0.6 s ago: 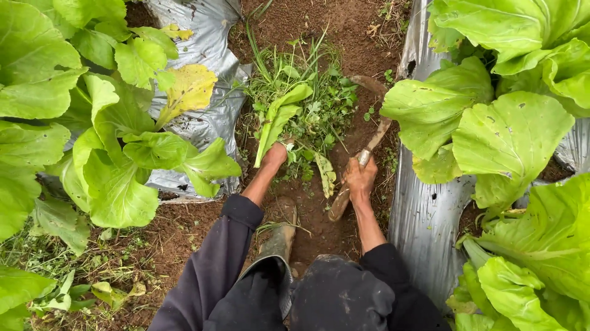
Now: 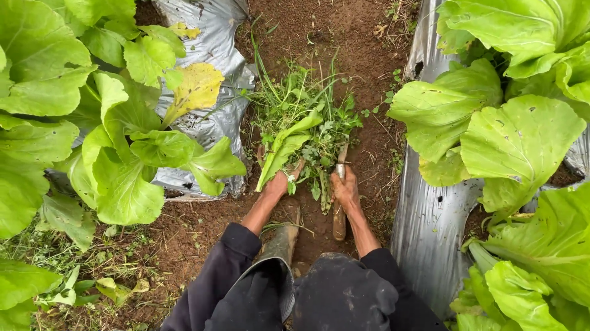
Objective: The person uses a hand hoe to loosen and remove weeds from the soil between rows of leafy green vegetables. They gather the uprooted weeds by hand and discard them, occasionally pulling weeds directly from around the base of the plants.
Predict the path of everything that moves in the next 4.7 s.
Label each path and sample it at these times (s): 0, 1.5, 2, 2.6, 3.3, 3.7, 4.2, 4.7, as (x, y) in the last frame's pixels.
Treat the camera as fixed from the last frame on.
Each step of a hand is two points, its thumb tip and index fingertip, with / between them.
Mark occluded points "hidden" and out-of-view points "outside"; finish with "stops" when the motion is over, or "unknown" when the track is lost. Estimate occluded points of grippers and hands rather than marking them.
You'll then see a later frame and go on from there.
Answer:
bunch of uprooted green weeds: (302, 124) (307, 121) (318, 132) (317, 125) (307, 71) hidden hidden hidden
hand hoe with wooden handle: (340, 188) (346, 190) (325, 212) (326, 206) (383, 310) hidden hidden hidden
left hand: (306, 171)/(287, 171) (312, 155)/(277, 135) (311, 171)/(285, 144) (314, 167)/(294, 141) (305, 207)/(240, 141) unknown
right hand: (335, 174)/(334, 175) (334, 140)/(342, 143) (325, 175)/(323, 173) (326, 170)/(325, 174) (352, 206)/(356, 238) unknown

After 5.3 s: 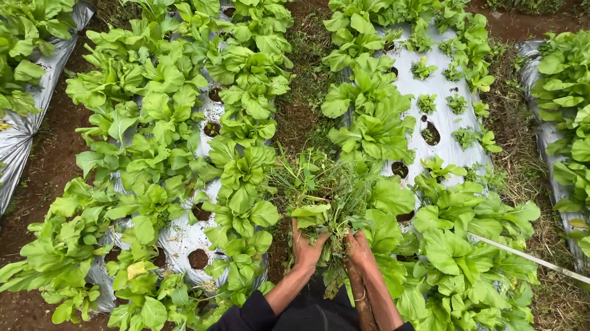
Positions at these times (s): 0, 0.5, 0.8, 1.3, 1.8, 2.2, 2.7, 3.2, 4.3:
bunch of uprooted green weeds: (324, 200) (337, 111) (331, 74) outside outside outside outside outside outside
hand hoe with wooden handle: (357, 285) (368, 181) (362, 134) (346, 53) outside outside outside outside (315, 18)
left hand: (328, 232)/(292, 218) (342, 138)/(306, 132) (336, 99)/(303, 99) (330, 14)/(303, 16) outside outside outside outside (304, 8)/(293, 5)
right hand: (348, 229)/(351, 239) (360, 131)/(367, 143) (354, 90)/(356, 107) (343, 13)/(359, 29) outside outside outside outside (310, 6)/(317, 9)

